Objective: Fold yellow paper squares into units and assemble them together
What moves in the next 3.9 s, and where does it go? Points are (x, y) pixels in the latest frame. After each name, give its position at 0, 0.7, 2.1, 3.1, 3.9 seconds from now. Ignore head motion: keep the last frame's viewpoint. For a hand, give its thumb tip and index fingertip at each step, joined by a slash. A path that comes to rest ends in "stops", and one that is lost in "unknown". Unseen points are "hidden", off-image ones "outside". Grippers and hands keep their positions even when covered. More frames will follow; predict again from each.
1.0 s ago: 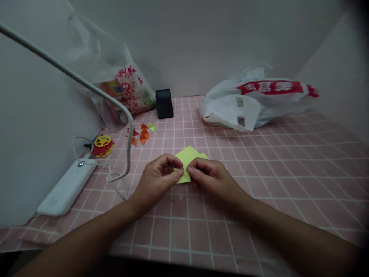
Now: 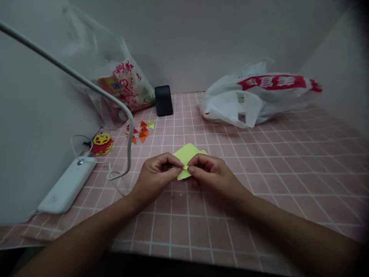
left hand: (182, 169)/(184, 168) (178, 169)/(183, 172) (182, 164)/(181, 160) (182, 164)/(180, 162) (186, 168)/(183, 164)
right hand: (187, 168)/(192, 174) (186, 170)/(190, 174) (191, 166)/(191, 172) (188, 170)/(181, 171) (192, 167)/(194, 170)

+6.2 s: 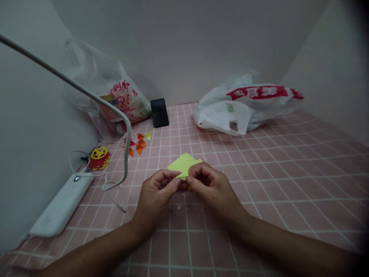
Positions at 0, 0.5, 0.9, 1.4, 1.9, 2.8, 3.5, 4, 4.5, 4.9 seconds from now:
left hand: (184, 179)/(182, 176) (182, 176)/(182, 176) (181, 177)/(180, 176) (181, 176)/(179, 175) (178, 172)/(175, 172) (182, 180)/(180, 178) (178, 179)/(180, 179) (177, 179)/(177, 180) (176, 178)/(178, 179) (176, 180)/(176, 183)
right hand: (188, 178)/(192, 183) (188, 177)/(192, 183) (187, 177)/(192, 184) (188, 176)/(192, 181) (188, 179)/(182, 178) (189, 175)/(189, 183) (190, 177)/(190, 183) (190, 177)/(191, 184) stops

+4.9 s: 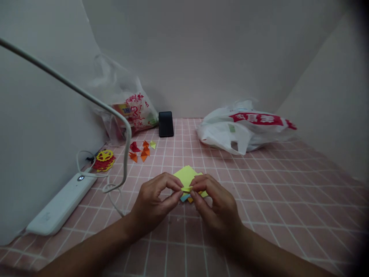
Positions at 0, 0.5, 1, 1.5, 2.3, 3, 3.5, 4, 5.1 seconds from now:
small folded yellow paper: (186, 189) (185, 192) (185, 191) (184, 188) (184, 192) (182, 193) (182, 196) (183, 196) (184, 187)
left hand: (181, 190)/(181, 194) (177, 192)/(179, 188) (177, 191)/(179, 185) (182, 190)/(183, 188) (182, 189)/(181, 193) (181, 187)/(178, 191) (183, 188)/(178, 196) (185, 189)/(181, 195) (188, 188)/(181, 194)
right hand: (195, 191)/(194, 198) (193, 193)/(193, 192) (189, 191)/(192, 196) (189, 190)/(190, 196) (187, 190)/(189, 198) (186, 191)/(186, 200) (184, 195)/(190, 203) (183, 192)/(189, 201) (185, 188)/(189, 197)

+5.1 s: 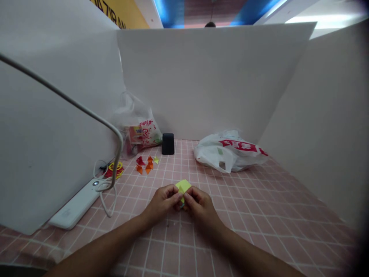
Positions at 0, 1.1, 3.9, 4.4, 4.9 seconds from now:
right hand: (182, 194)/(185, 203) (186, 194)/(188, 203) (191, 188)/(188, 199) unknown

